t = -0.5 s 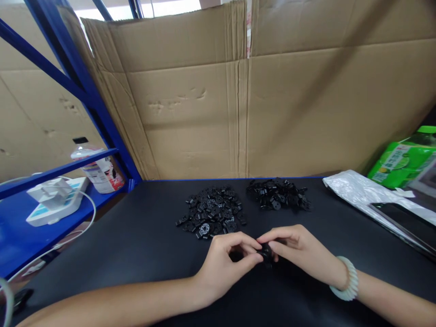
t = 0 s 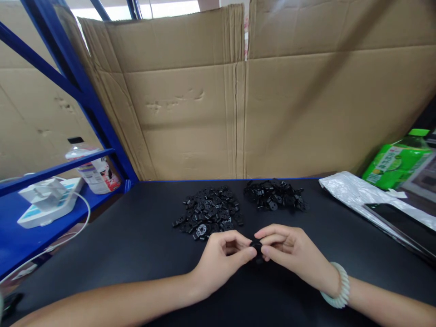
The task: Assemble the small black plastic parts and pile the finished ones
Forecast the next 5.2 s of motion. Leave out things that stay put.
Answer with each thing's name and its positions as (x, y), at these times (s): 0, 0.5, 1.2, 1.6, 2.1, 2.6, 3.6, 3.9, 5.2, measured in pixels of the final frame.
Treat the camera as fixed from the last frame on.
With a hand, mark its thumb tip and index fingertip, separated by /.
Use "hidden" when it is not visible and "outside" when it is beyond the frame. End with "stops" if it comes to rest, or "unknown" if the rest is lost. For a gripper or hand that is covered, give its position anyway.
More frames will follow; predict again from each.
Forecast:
small black plastic part: (257, 249) (257, 252) (253, 247) (212, 203) hidden hidden hidden hidden hidden
small black plastic part: hidden hidden hidden hidden hidden (292, 195) (251, 250) (252, 251) hidden
left hand: (258, 251)/(256, 253) (257, 251)/(258, 255) (250, 243)/(251, 245) (214, 200)/(218, 196) (253, 264)/(267, 260) (251, 263)/(265, 263) (250, 244)/(254, 250) (252, 246)/(255, 251) (257, 272)/(274, 265)
right hand: (259, 248)/(255, 241) (259, 249)/(257, 252) (259, 250)/(253, 245) (267, 234)/(262, 234) (309, 189)/(303, 188) (297, 195)/(293, 192) (251, 247)/(254, 250) (253, 247)/(257, 256) (279, 196)/(279, 198)

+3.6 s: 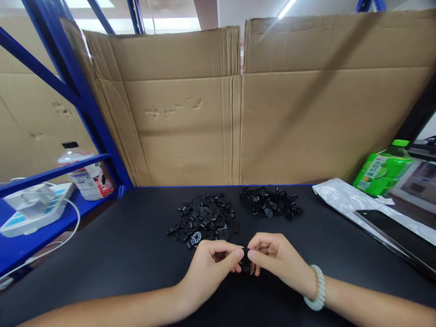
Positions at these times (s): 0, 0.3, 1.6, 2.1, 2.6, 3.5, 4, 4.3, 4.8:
small black plastic part: hidden hidden (270, 207) (273, 205) (255, 250) (249, 262) (233, 239) hidden hidden
left hand: (245, 252)/(250, 258) (247, 254)/(250, 260) (252, 282)/(269, 273) (250, 281)/(267, 277) (256, 282)/(255, 246) (245, 254)/(248, 263) (230, 230)/(233, 237) (201, 197)/(202, 200) (252, 278)/(264, 272)
right hand: (246, 255)/(249, 259) (248, 255)/(252, 265) (274, 203)/(275, 205) (279, 196)/(277, 198) (252, 244)/(255, 248) (249, 258)/(250, 261) (251, 251)/(245, 245) (257, 236)/(252, 243) (274, 220)/(267, 216)

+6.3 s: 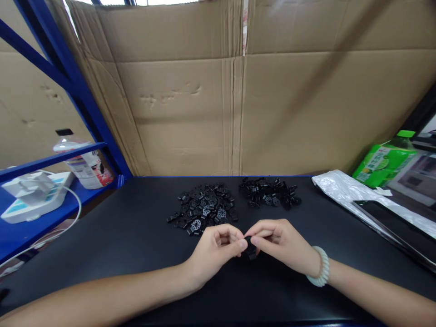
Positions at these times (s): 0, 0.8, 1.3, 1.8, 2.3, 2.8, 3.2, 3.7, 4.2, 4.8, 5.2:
small black plastic part: (250, 246) (251, 247) (241, 234) hidden hidden hidden hidden hidden hidden hidden hidden
small black plastic part: hidden hidden hidden hidden hidden hidden (291, 193) (282, 192) (252, 243) (246, 249) (248, 249)
left hand: (251, 242)/(245, 246) (250, 244)/(247, 245) (240, 229)/(237, 232) (195, 189)/(197, 189) (253, 270)/(262, 267) (255, 272)/(264, 270) (254, 273)/(264, 272) (253, 273)/(263, 271) (255, 274)/(250, 228) (245, 243)/(246, 235) (248, 246)/(248, 240)
right hand: (249, 240)/(246, 242) (249, 239)/(247, 245) (250, 235)/(242, 234) (251, 235)/(246, 241) (276, 220)/(297, 233) (304, 198)/(302, 196) (294, 193)/(295, 195) (286, 187)/(288, 190) (252, 237)/(251, 236) (247, 245)/(248, 247) (248, 245)/(252, 251)

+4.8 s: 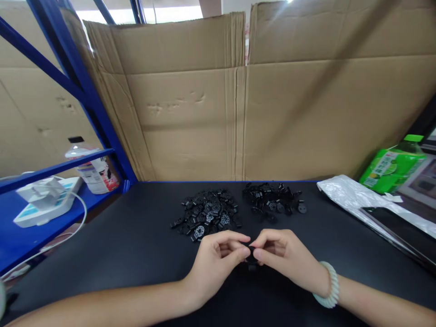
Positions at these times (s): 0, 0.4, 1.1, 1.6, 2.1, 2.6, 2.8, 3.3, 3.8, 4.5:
small black plastic part: (251, 257) (253, 257) (223, 208) hidden hidden hidden hidden hidden hidden hidden
small black plastic part: hidden hidden hidden hidden (266, 218) (256, 253) (259, 257) (284, 298) (266, 255) (252, 243)
left hand: (250, 252)/(251, 243) (253, 254)/(253, 248) (223, 206)/(225, 205) (218, 203)/(223, 201) (255, 276)/(268, 275) (262, 282)/(255, 239) (258, 268)/(256, 245) outside/(294, 279) (269, 270)/(261, 253) (248, 245)/(257, 239)
right hand: (252, 254)/(253, 256) (253, 253)/(257, 259) (259, 238)/(256, 242) (295, 212)/(308, 223) (272, 218)/(273, 220) (255, 249)/(258, 246) (255, 247)/(258, 250) (259, 221)/(259, 228) (265, 224)/(260, 233) (258, 242)/(260, 249)

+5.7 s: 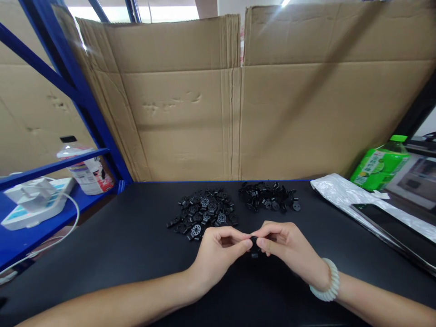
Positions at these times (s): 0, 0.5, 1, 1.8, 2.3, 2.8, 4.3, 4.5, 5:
small black plastic part: (255, 246) (255, 246) (202, 192) hidden hidden hidden hidden hidden hidden
small black plastic part: hidden hidden hidden hidden hidden (294, 197) (248, 247) (249, 248) (206, 201)
left hand: (254, 243)/(253, 244) (254, 244)/(252, 241) (203, 189)/(206, 189) (256, 273)/(272, 277) (257, 275)/(271, 278) (255, 267)/(269, 270) (248, 241)/(250, 251) (248, 241)/(251, 251) (209, 197)/(210, 200)
right hand: (254, 241)/(251, 243) (253, 240)/(255, 243) (347, 232)/(340, 219) (375, 220)/(410, 230) (367, 218)/(398, 217) (300, 196)/(300, 197) (246, 243)/(248, 245) (246, 244)/(253, 248) (246, 235)/(241, 242)

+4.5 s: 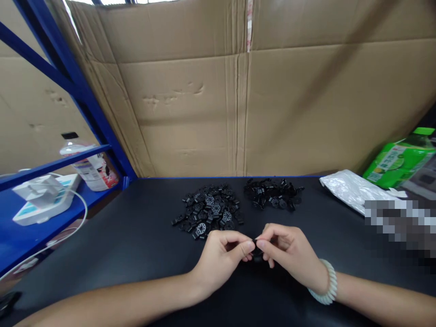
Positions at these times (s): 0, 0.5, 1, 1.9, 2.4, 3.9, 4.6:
small black plastic part: (257, 251) (211, 200) hidden hidden hidden hidden hidden
small black plastic part: hidden hidden hidden (273, 207) (259, 248) (257, 254) (227, 223)
left hand: (256, 244)/(259, 253) (214, 196)/(215, 199) (236, 218)/(244, 212) (260, 253)/(265, 244) (258, 243)/(254, 253) (259, 246)/(253, 251) (227, 216)/(230, 219)
right hand: (254, 247)/(261, 250) (254, 237)/(248, 243) (268, 220)/(286, 243) (281, 208)/(276, 206) (270, 270)/(258, 271) (258, 246)/(265, 257) (257, 245)/(251, 254)

